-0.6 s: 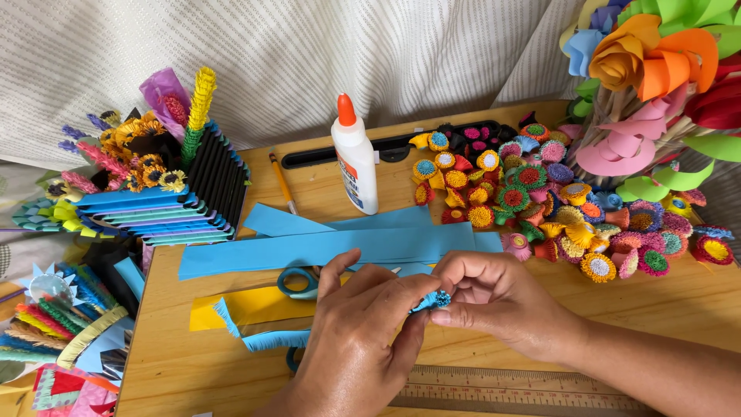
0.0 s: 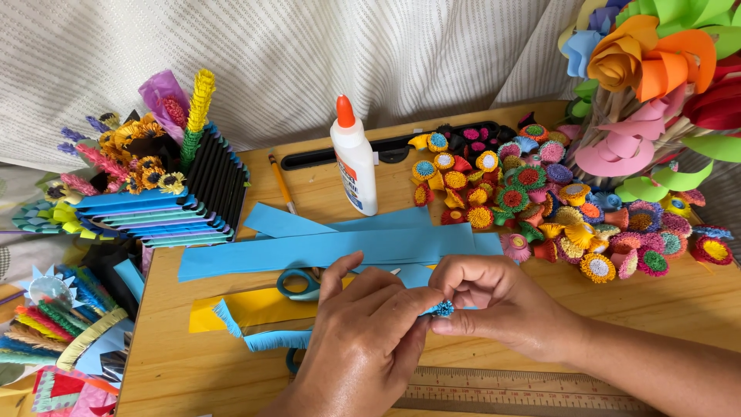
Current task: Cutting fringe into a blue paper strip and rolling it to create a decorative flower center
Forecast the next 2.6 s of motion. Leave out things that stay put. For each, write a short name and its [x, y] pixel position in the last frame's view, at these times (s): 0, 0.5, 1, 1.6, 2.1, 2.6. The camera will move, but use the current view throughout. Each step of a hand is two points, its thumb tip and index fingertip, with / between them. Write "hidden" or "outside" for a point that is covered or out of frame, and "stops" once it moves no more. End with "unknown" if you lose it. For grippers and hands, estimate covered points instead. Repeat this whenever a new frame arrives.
left hand: [417, 315]/[437, 299] [423, 301]/[433, 297] [420, 303]/[425, 288] [414, 319]/[428, 283] [414, 318]/[431, 283] [416, 316]/[441, 281]
right hand: [434, 325]/[442, 311] [434, 315]/[439, 309] [437, 316]/[422, 298] [432, 312]/[431, 303] stops

